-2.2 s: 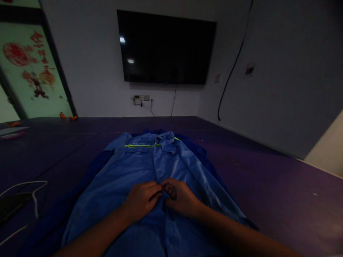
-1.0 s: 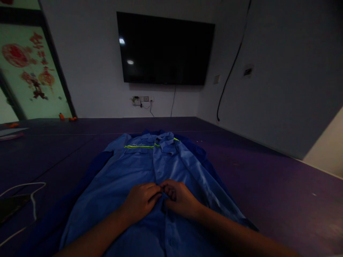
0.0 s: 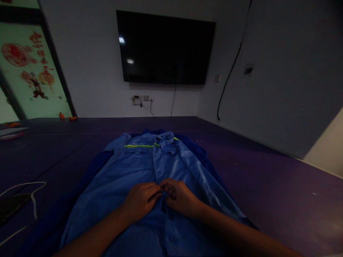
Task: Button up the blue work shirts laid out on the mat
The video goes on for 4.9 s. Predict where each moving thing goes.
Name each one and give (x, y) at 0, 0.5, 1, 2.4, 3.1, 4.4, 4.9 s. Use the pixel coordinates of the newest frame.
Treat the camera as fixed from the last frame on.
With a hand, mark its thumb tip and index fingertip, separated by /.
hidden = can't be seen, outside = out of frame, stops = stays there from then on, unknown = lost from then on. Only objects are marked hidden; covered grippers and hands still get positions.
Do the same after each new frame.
left hand: (160, 195)/(162, 195) (159, 194)/(162, 196) (158, 193)/(160, 196) (172, 223)/(159, 221) (162, 192)/(152, 198) (163, 192)/(155, 201) (163, 191)/(155, 201)
right hand: (170, 202)/(159, 193) (168, 203)/(159, 193) (168, 203)/(158, 194) (169, 180)/(166, 172) (160, 201)/(162, 202) (158, 206)/(163, 203) (161, 203)/(163, 203)

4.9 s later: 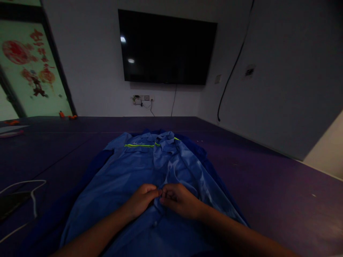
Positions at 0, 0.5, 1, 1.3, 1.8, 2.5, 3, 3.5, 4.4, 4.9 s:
left hand: (163, 191)/(155, 200) (165, 190)/(154, 202) (165, 211)/(155, 208) (163, 205)/(154, 208) (162, 205)/(153, 208) (162, 202)/(154, 207) (162, 201)/(155, 206) (161, 201)/(155, 206) (162, 201)/(155, 206) (162, 199)/(155, 206)
right hand: (161, 202)/(163, 203) (161, 200)/(165, 202) (161, 204)/(165, 203) (161, 202)/(164, 204) (166, 200)/(157, 194) (169, 202)/(160, 199) (170, 202)/(161, 201) (170, 202)/(161, 200) (170, 202)/(162, 201) (165, 203)/(159, 199)

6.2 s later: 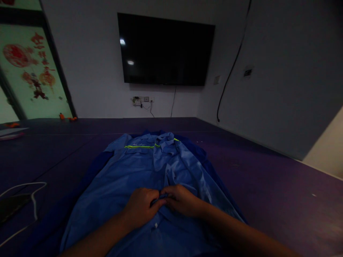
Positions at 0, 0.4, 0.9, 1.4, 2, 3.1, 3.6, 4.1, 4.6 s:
left hand: (164, 200)/(155, 210) (165, 202)/(155, 211) (165, 204)/(155, 212) (158, 207)/(151, 213) stops

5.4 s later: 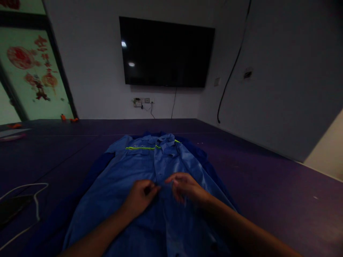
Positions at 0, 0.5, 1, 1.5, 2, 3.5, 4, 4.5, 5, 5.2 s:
light blue work shirt with neon stripe: (158, 186) (156, 185) (154, 182) (153, 181) (153, 179) (157, 175) stops
left hand: (161, 187)/(157, 197) (156, 182)/(153, 171) (153, 163)/(153, 159) (152, 155)/(153, 152) (150, 148)/(151, 149) (155, 147)/(156, 147) stops
right hand: (172, 185)/(165, 188) (166, 173)/(164, 165) (159, 152)/(158, 149) (154, 147)/(160, 149) (158, 149)/(156, 151) (160, 146)/(158, 148) (159, 146)/(157, 147) (157, 146)/(154, 146) (159, 143)/(156, 146) (160, 144)/(156, 145)

